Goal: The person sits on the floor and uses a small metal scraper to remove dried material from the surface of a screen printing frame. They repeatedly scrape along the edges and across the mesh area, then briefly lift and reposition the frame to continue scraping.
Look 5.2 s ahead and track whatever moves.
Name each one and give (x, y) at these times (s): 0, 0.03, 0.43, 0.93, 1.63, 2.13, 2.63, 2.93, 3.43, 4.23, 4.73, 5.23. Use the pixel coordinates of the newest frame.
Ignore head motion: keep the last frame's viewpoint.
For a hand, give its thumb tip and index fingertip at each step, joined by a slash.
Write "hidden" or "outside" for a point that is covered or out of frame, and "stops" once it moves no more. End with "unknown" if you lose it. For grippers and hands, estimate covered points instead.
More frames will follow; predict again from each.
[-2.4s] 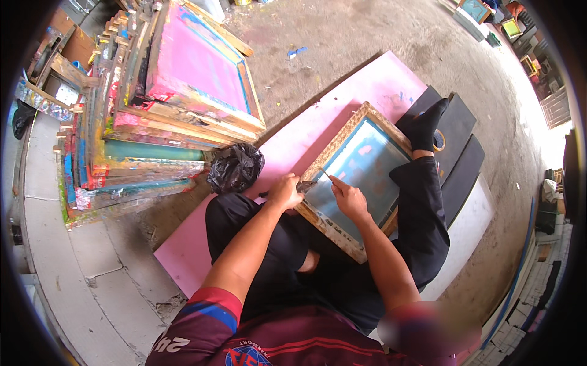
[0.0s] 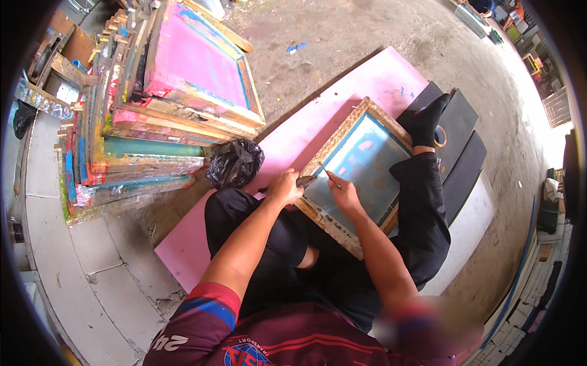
thin screwdriver-like metal scraper: (330, 178) (330, 178) (328, 177) (323, 178) stops
right hand: (328, 181)/(329, 171) (328, 181)/(327, 171) (330, 176)/(324, 171) (325, 187)/(323, 176) (321, 189)/(320, 178) (318, 185)/(318, 175) (318, 184)/(318, 173) (323, 178)/(316, 175) (323, 186)/(322, 177) (321, 192)/(321, 182) (322, 184)/(322, 172) (321, 183)/(318, 179)

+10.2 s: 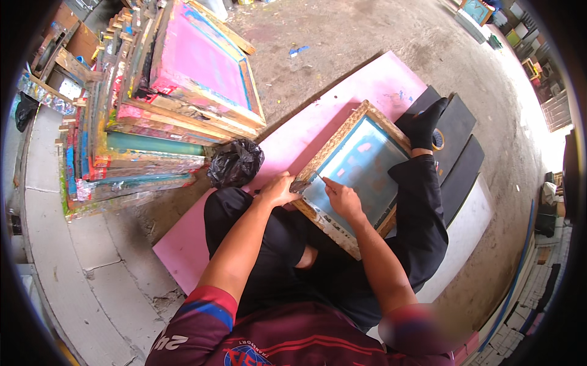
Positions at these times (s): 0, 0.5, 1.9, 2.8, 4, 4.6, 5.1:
thin screwdriver-like metal scraper: (326, 182) (317, 185) (317, 186) (317, 187) (315, 187) (315, 194) (313, 194)
right hand: (327, 188)/(325, 177) (318, 192)/(316, 181) (317, 195)/(320, 182) (317, 194)/(315, 185) (314, 190)/(314, 178) (315, 202)/(313, 191) (311, 203)/(312, 190)

